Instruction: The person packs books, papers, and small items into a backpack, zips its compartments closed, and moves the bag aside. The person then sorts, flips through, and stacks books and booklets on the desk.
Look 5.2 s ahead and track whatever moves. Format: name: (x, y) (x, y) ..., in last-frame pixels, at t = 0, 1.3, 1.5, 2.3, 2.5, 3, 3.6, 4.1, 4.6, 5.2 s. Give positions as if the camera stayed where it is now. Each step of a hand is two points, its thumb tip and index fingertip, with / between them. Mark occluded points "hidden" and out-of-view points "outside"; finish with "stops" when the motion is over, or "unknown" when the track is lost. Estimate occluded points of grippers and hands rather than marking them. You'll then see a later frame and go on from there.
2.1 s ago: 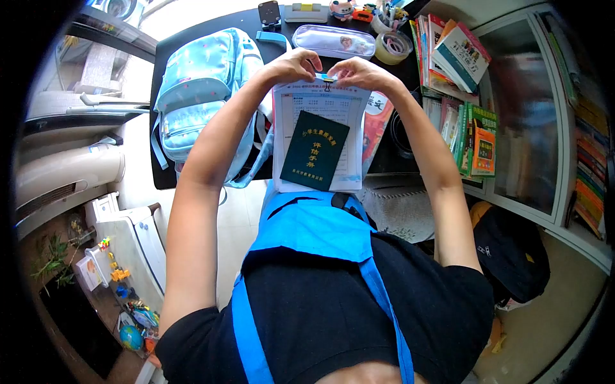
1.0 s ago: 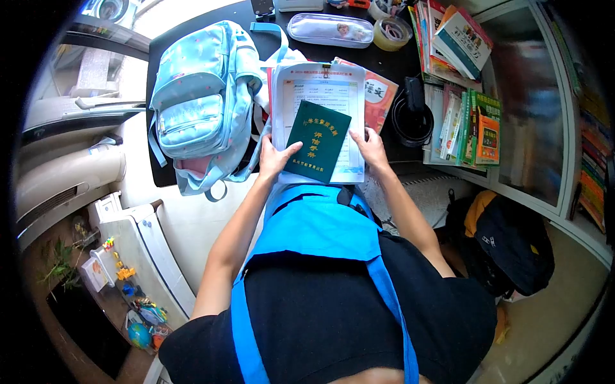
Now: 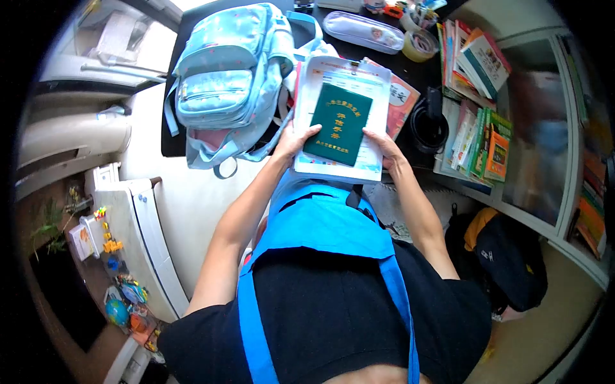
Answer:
clipped paper stack with green booklet: (341, 120) (291, 139) (274, 143) (224, 157) (220, 148) (233, 112) hidden hidden hidden hidden
light blue backpack: (229, 79) (210, 77) (206, 80) (228, 50) (219, 51) (228, 42) (210, 74) (226, 75) (234, 73) (231, 67)
stack of textbooks with pink cover: (399, 104) (399, 104) (399, 104) (399, 104) (399, 104) (399, 104) (399, 104) (399, 104) (372, 113) (371, 109)
left hand: (320, 127)/(313, 119) (169, 9)/(166, 11) (164, 31)/(162, 31) (186, 31)/(208, 19) (173, 51)/(192, 45) (176, 53)/(175, 43) (173, 100)/(173, 90) (178, 121)/(170, 110) (208, 119)/(222, 122) unknown
right hand: (364, 131)/(360, 127) (338, 159)/(332, 145) (320, 158)/(313, 145) (258, 160)/(254, 151) (250, 148)/(245, 144) (265, 117)/(260, 111) (251, 66)/(255, 60) (305, 106)/(306, 105) (379, 149)/(381, 157) (384, 133)/(383, 128)

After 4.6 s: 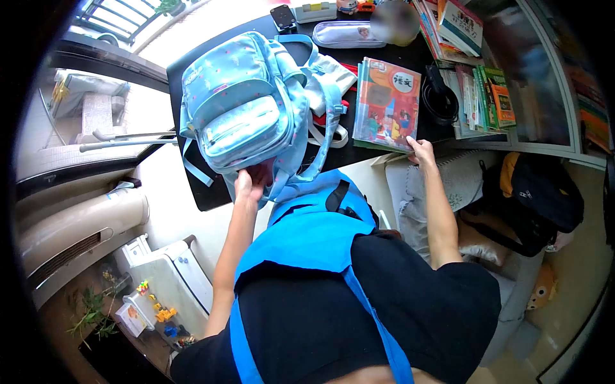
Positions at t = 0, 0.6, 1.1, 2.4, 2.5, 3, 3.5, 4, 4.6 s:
light blue backpack: (245, 110) (242, 105) (240, 99) (234, 94) (232, 92) (234, 100) (239, 98) (242, 98) (241, 103)
stack of textbooks with pink cover: (388, 106) (388, 102) (355, 173) (315, 178) (301, 173) (286, 157) (274, 145) hidden hidden
right hand: (407, 136)/(409, 143) (409, 120)/(406, 116) (399, 178)/(385, 169) (349, 156)/(337, 157) (328, 150)/(318, 150) (299, 160)/(295, 154) (260, 130)/(258, 119) (267, 138)/(267, 128) (322, 104)/(318, 108)

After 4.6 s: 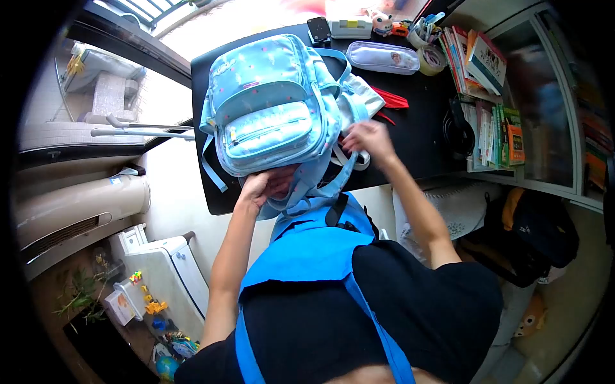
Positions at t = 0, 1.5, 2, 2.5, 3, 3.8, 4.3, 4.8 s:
light blue backpack: (271, 113) (269, 122) (269, 122) (269, 122) (269, 122) (260, 129) (247, 128) (247, 125)
white cloth tote bag: (361, 101) (422, 92) (432, 95) (451, 93) (452, 148) (338, 138) (287, 127) (294, 139)
left hand: (277, 163)/(283, 162) (303, 161)/(296, 163) (411, 98)/(404, 79) (428, 132)/(403, 79) (341, 187)/(349, 171) (239, 105)/(239, 103) (255, 118)/(258, 119) (251, 131)/(252, 114)
right hand: (354, 129)/(349, 131) (446, 95)/(439, 88) (462, 101)/(453, 87) (482, 91)/(467, 68) (470, 120)/(451, 104) (360, 129)/(352, 122) (310, 112)/(302, 101) (313, 129)/(302, 123)

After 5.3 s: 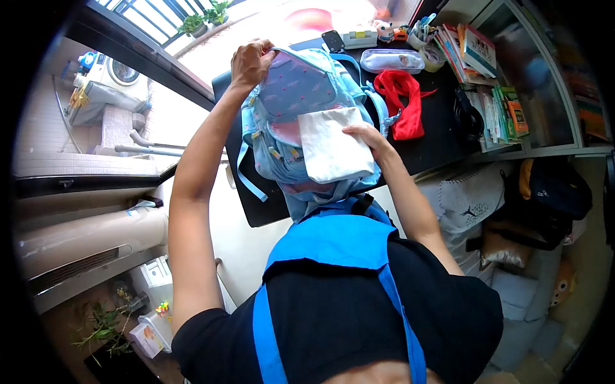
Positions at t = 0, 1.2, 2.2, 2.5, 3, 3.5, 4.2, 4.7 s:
red scarf: (401, 101) (401, 101) (458, 42) (469, 39) (386, 57) (364, 95) (372, 106) (341, 96)
left hand: (275, 50)/(273, 49) (279, 88)/(275, 83) (477, 70)/(470, 37) (410, 39)/(416, 40) (388, 30)/(393, 14) (360, 96)/(331, 79) (270, 117)/(283, 91) (257, 127)/(284, 97)
right hand: (344, 130)/(339, 127) (285, 84)/(281, 83) (488, 22)/(486, 17) (544, 68)/(536, 59) (386, 66)/(379, 61) (373, 71)/(359, 71) (381, 91)/(368, 88) (348, 79)/(343, 78)

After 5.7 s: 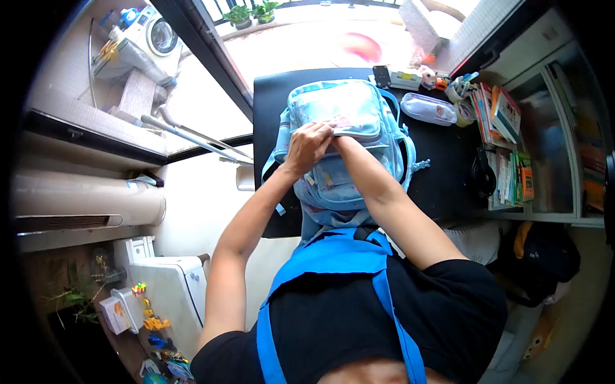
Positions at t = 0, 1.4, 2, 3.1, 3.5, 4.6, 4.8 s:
light blue backpack: (338, 149) (340, 154) (343, 151) (341, 149) (349, 148) (348, 160) (349, 161)
left hand: (330, 135)/(333, 127) (308, 162)/(305, 163) (312, 142)/(310, 147) (295, 141)/(295, 147) (316, 151)/(305, 151) (336, 181)/(339, 169) (339, 167)/(336, 162)
right hand: (315, 111)/(321, 102) (333, 155)/(338, 154) (317, 156)/(319, 153) (389, 138)/(386, 138) (398, 122)/(402, 111) (360, 199)/(359, 188) (365, 198)/(362, 191)

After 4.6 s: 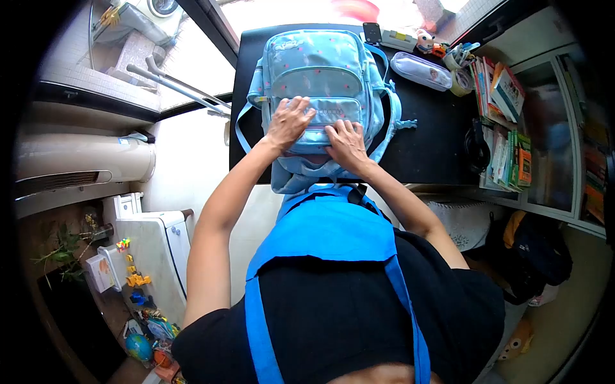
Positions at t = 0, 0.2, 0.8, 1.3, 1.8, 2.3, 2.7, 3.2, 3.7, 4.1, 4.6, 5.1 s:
light blue backpack: (317, 101) (318, 102) (324, 100) (322, 99) (325, 98) (324, 96) (317, 96) (317, 92) (331, 95) (334, 94) (325, 97) (321, 96)
left hand: (305, 123)/(308, 110) (309, 109)/(306, 104) (283, 104)/(279, 100) (281, 133)/(260, 116) (287, 76)/(287, 70) (293, 53)/(290, 46) (259, 103)/(258, 97) (269, 102)/(265, 99) (274, 136)/(278, 132) (273, 136)/(274, 135) (288, 108)/(282, 124) (274, 101)/(273, 115)
right hand: (329, 144)/(329, 133) (334, 144)/(332, 136) (341, 132)/(340, 121) (375, 148)/(380, 140) (391, 121)/(392, 118) (381, 101)/(380, 98) (372, 122)/(373, 119) (347, 128)/(339, 135) (339, 115)/(329, 111) (290, 158)/(289, 162) (273, 128)/(266, 145) (350, 162)/(360, 168)

